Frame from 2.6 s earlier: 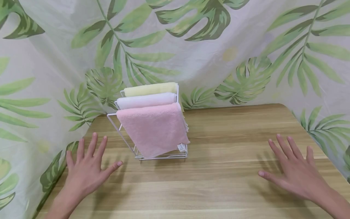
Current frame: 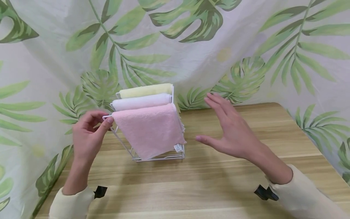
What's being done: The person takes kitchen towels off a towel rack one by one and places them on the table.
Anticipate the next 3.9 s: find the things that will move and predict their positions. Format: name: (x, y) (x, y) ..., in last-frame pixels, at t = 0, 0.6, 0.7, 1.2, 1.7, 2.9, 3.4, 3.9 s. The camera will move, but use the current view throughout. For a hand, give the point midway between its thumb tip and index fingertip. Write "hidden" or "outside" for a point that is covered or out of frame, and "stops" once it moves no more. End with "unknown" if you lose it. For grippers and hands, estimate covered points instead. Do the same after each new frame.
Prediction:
right hand: (194, 118) (183, 115) (180, 115) (166, 114) (152, 111) (135, 113) (134, 113) (130, 106)

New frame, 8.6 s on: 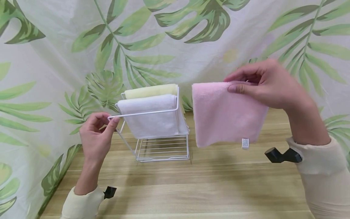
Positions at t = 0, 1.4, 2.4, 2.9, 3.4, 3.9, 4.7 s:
pink towel: (228, 114) (217, 146) (212, 159) (209, 153) (209, 148) stops
right hand: (220, 87) (212, 126) (207, 140) (204, 130) (204, 123) (199, 122) (199, 126)

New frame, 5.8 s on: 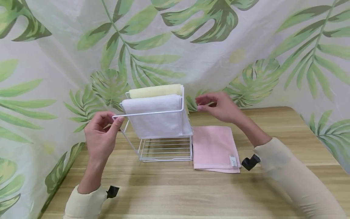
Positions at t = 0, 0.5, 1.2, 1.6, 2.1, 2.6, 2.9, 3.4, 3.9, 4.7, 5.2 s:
white towel: (157, 117) (157, 117) (157, 117) (157, 117) (157, 117) (157, 117) (157, 117) (158, 118) (158, 118) (158, 118) (154, 111)
right hand: (190, 105) (176, 94) (158, 94) (149, 96) (142, 96) (140, 98) (143, 102) (146, 104) (147, 105) (146, 102) (141, 91)

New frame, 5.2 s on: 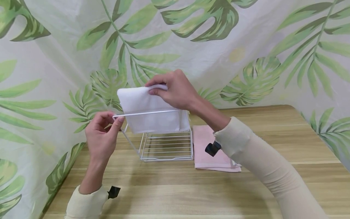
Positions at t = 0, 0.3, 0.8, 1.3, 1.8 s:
white towel: (154, 110) (151, 104) (148, 91) (145, 82) (153, 71)
right hand: (142, 91) (140, 81) (140, 67) (141, 54) (154, 43)

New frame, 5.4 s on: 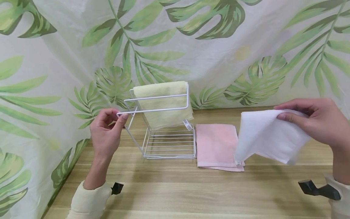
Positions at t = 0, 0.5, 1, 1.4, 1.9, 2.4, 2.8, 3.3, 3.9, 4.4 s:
white towel: (271, 136) (278, 148) (277, 154) (280, 154) (277, 153) (272, 149) (269, 146) (265, 145) (261, 144) (260, 144)
right hand: (269, 113) (275, 125) (274, 131) (275, 132) (271, 132) (265, 128) (260, 124) (254, 122) (247, 123) (245, 124)

